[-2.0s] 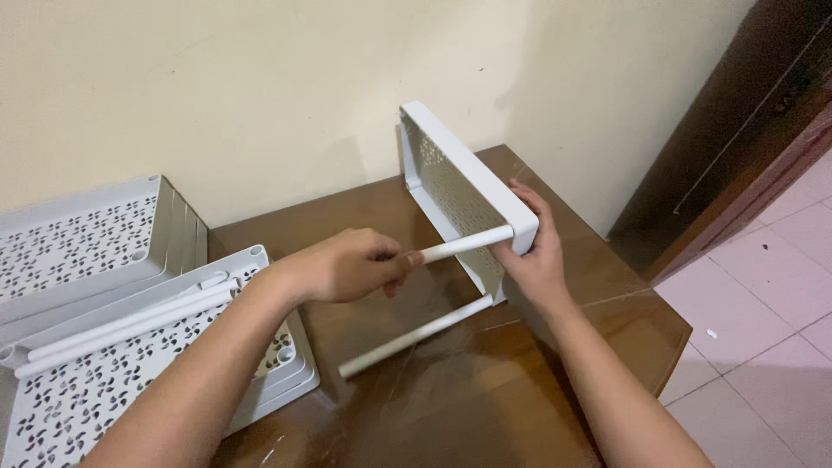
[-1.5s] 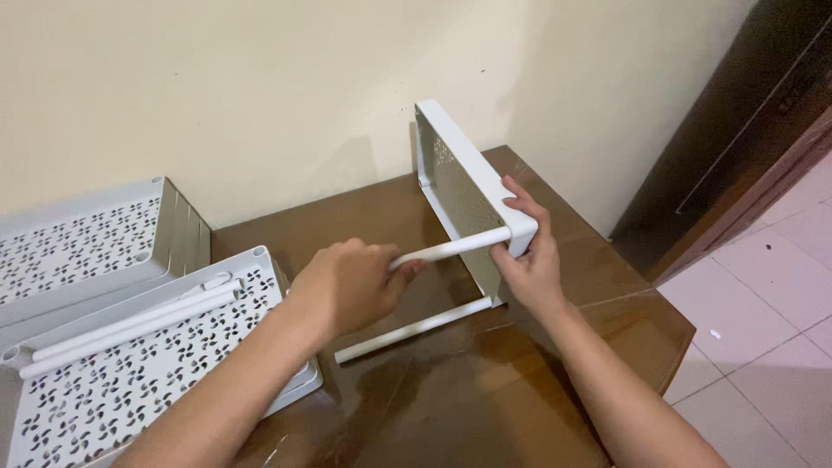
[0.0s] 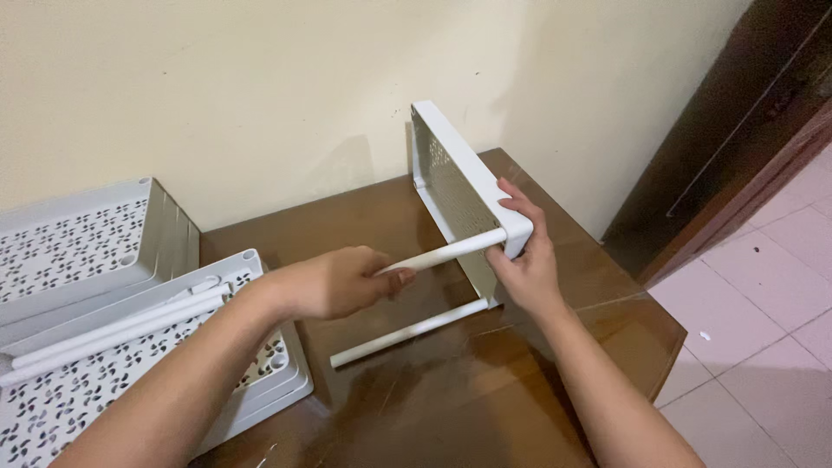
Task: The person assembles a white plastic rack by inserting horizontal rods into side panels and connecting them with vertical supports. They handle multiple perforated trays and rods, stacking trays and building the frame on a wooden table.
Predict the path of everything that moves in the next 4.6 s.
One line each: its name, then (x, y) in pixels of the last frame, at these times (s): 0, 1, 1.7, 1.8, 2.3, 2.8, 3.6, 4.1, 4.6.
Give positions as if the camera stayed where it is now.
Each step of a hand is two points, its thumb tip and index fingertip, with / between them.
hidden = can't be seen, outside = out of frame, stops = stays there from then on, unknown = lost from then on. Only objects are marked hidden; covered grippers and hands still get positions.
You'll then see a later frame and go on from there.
white perforated tray: (465, 198) (459, 194) (458, 198) (460, 201) (465, 196) (480, 140) (488, 167) (487, 166) (474, 169)
white plastic rod: (410, 333) (405, 332) (402, 329) (402, 330) (400, 325) (375, 249) (375, 238) (359, 227) (359, 227)
white plastic rod: (416, 261) (411, 261) (408, 260) (410, 261) (412, 262) (416, 291) (405, 317) (400, 319) (392, 310)
left hand: (420, 278)/(391, 302) (409, 265)/(369, 301) (405, 268)/(368, 289) (407, 270)/(373, 287) (410, 280)/(372, 303) (408, 308)/(390, 316) (409, 329)/(399, 311) (411, 330)/(396, 304) (250, 329)/(239, 301)
right hand: (490, 242)/(503, 200) (486, 245)/(498, 202) (518, 204)/(516, 150) (489, 191)/(502, 154) (461, 184)/(474, 160) (494, 203)/(524, 144) (487, 249)/(519, 203) (481, 247)/(541, 195) (374, 309)/(373, 285)

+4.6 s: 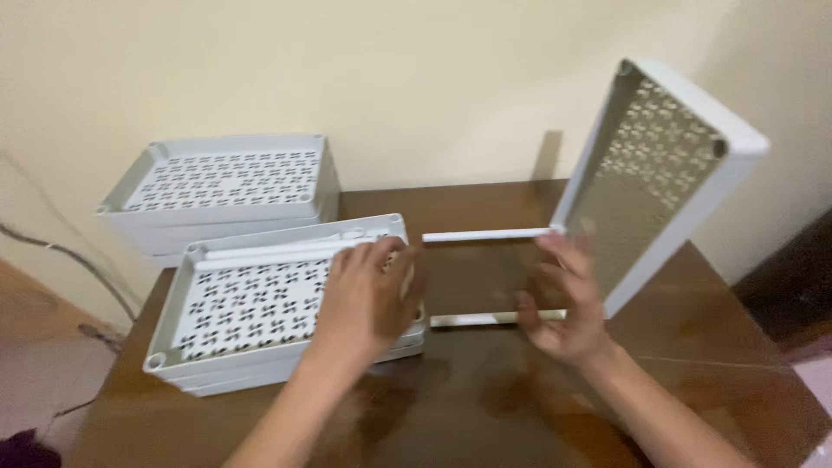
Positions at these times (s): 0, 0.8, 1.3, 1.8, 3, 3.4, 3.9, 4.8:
white plastic rod: (286, 257) (277, 278) (325, 261) (468, 240) (553, 229) (553, 228) (552, 230) (515, 224)
left hand: (417, 282)/(412, 256) (304, 279)/(295, 268) (363, 255)/(354, 234) (493, 247)/(477, 241) (603, 239)/(600, 227) (600, 242)/(600, 225) (605, 244)/(596, 229) (561, 239)/(537, 228)
right hand: (521, 296)/(540, 271) (338, 326)/(340, 304) (580, 197)/(596, 176) (674, 169)/(762, 123) (658, 219)/(742, 177) (653, 222)/(741, 181) (638, 227)/(727, 182) (639, 216)/(698, 197)

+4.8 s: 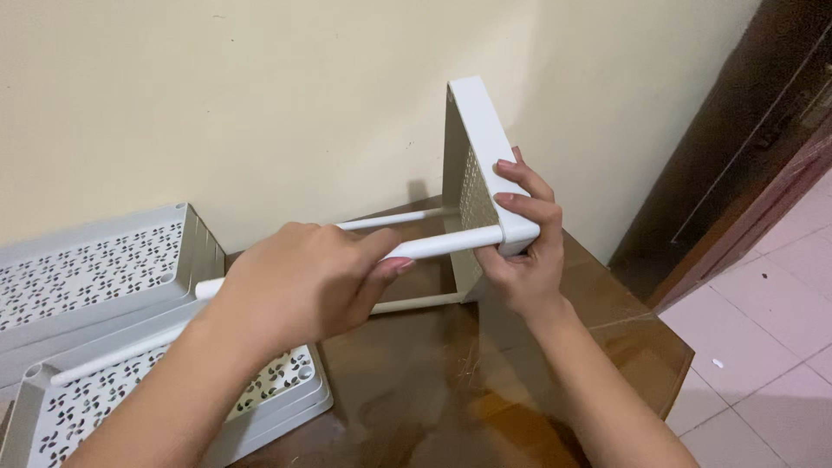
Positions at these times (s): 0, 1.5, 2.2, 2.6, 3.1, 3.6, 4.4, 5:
white perforated tray: (484, 182) (484, 178) (481, 179) (476, 181) (475, 183) (481, 215) (475, 212) (452, 220)
white plastic rod: (383, 220) (383, 220) (389, 209) (368, 202) (372, 176) (366, 144) (351, 149) (351, 149)
white plastic rod: (400, 304) (400, 304) (398, 295) (392, 281) (385, 262) (380, 224) (365, 216) (365, 216)
white plastic rod: (355, 261) (363, 255) (357, 266) (355, 283) (370, 287) (409, 326) (417, 327) (405, 339)
left hand: (398, 268)/(380, 259) (424, 251)/(348, 293) (395, 265)/(347, 314) (409, 287)/(364, 289) (411, 293)/(375, 294) (440, 331)/(423, 319) (425, 334)/(422, 318) (354, 329)/(350, 302)
right hand: (470, 225)/(505, 202) (471, 231)/(502, 200) (465, 240)/(491, 218) (453, 246)/(494, 226) (502, 276)/(522, 202) (486, 250)/(519, 190) (495, 259)/(530, 206) (435, 311)/(444, 283)

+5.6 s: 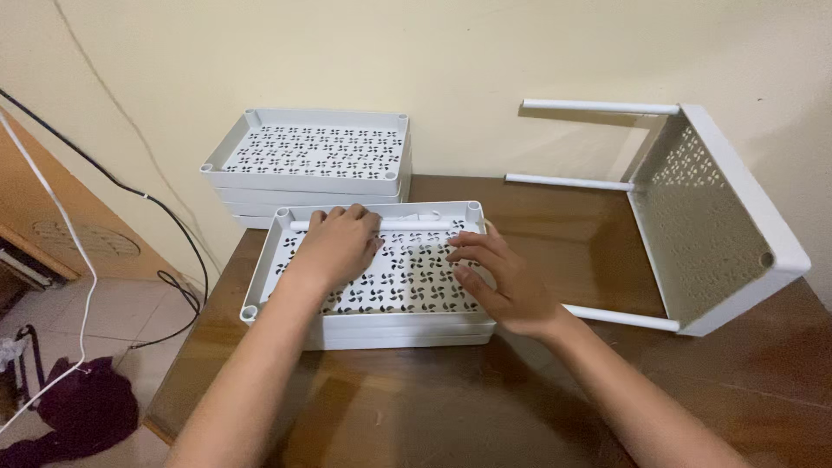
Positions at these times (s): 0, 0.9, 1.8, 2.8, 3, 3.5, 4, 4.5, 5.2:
white plastic rod: (380, 226) (455, 224) (623, 250) (615, 247) (606, 253) (604, 253) (614, 252) (613, 255) (623, 257)
left hand: (376, 242)/(374, 226) (488, 237)/(480, 208) (662, 270)/(646, 259) (662, 261)/(631, 267) (658, 270)/(608, 259) (638, 259)/(572, 280) (653, 269)/(611, 253) (624, 268)/(580, 266) (670, 263)/(614, 278)
right hand: (455, 275)/(451, 262) (710, 229)/(821, 190) (704, 271)/(760, 223) (708, 270)/(753, 232) (707, 268)/(754, 230) (697, 273)/(747, 233) (696, 274)/(746, 232) (705, 274)/(758, 233) (703, 271)/(760, 238)

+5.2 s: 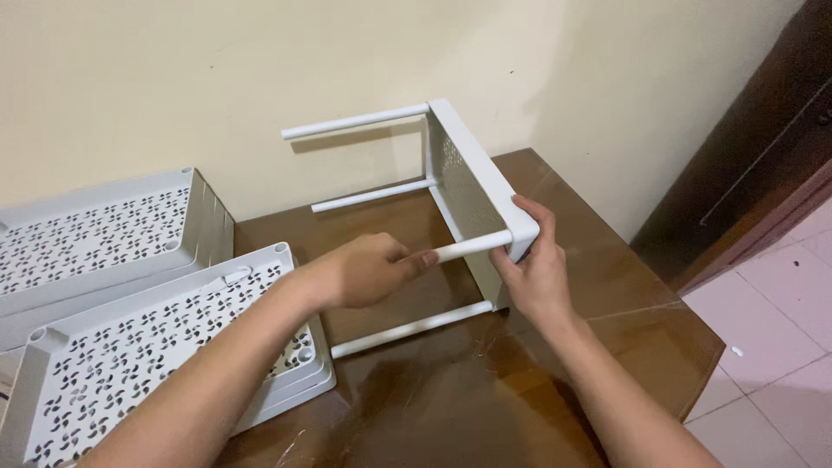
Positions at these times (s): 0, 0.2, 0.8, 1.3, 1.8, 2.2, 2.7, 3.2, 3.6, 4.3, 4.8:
white perforated tray: (476, 198) (476, 195) (466, 199) (461, 199) (483, 138) (504, 145) (508, 144) (486, 161) stops
white plastic rod: (355, 122) (355, 122) (355, 122) (333, 119) (344, 28) (398, 68) (421, 127) stops
white plastic rod: (372, 196) (372, 196) (372, 196) (355, 194) (348, 90) (347, 40) (356, 56) stops
white plastic rod: (411, 329) (411, 329) (411, 329) (400, 324) (400, 268) (387, 229) stops
white plastic rod: (403, 263) (405, 262) (391, 261) (382, 262) (413, 287) (421, 294) (411, 292) (379, 322) stops
small white plastic connector: (237, 276) (237, 276) (237, 276) (237, 276) (237, 276) (237, 276) (237, 276) (237, 276) (237, 276) (235, 261) (215, 280)
left hand: (442, 256)/(414, 281) (433, 260)/(401, 282) (412, 267)/(382, 264) (387, 275)/(362, 285) (412, 303)/(400, 293) (394, 316)/(395, 293) (385, 325)/(392, 291) (262, 383)/(235, 351) (253, 399)/(235, 394) (214, 414)/(200, 400) (212, 411)/(195, 392)
right hand: (492, 243)/(521, 199) (495, 244)/(523, 197) (516, 209)/(517, 176) (456, 182)/(478, 160) (507, 196)/(536, 139) (505, 223)/(544, 175) (495, 237)/(538, 190) (402, 304)/(400, 280) (231, 350)/(231, 328) (236, 277)/(239, 271) (202, 306)/(212, 285)

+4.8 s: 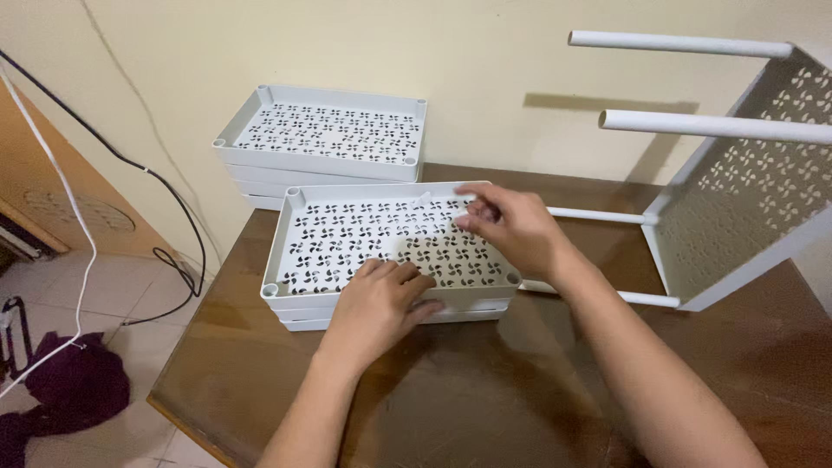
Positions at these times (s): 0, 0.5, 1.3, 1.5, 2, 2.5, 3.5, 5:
small white plastic connector: (464, 205) (484, 280) (491, 274) (488, 277) (492, 275) (493, 275) hidden hidden
small white plastic connector: (421, 200) (421, 200) (421, 200) (421, 200) (421, 200) (421, 200) (403, 212) (274, 286)
left hand: (438, 307)/(428, 287) (443, 303)/(431, 292) (443, 302)/(429, 291) (444, 300)/(431, 291) (444, 303)/(430, 290) (447, 301)/(435, 287) (409, 219)/(391, 214) (275, 288)/(276, 275)
right hand: (459, 221)/(461, 208) (485, 291)/(484, 274) (496, 294)/(491, 282) (493, 301)/(492, 289) (493, 298)/(497, 287) (500, 295)/(498, 287) (475, 311)/(470, 290) (358, 334)/(353, 317)

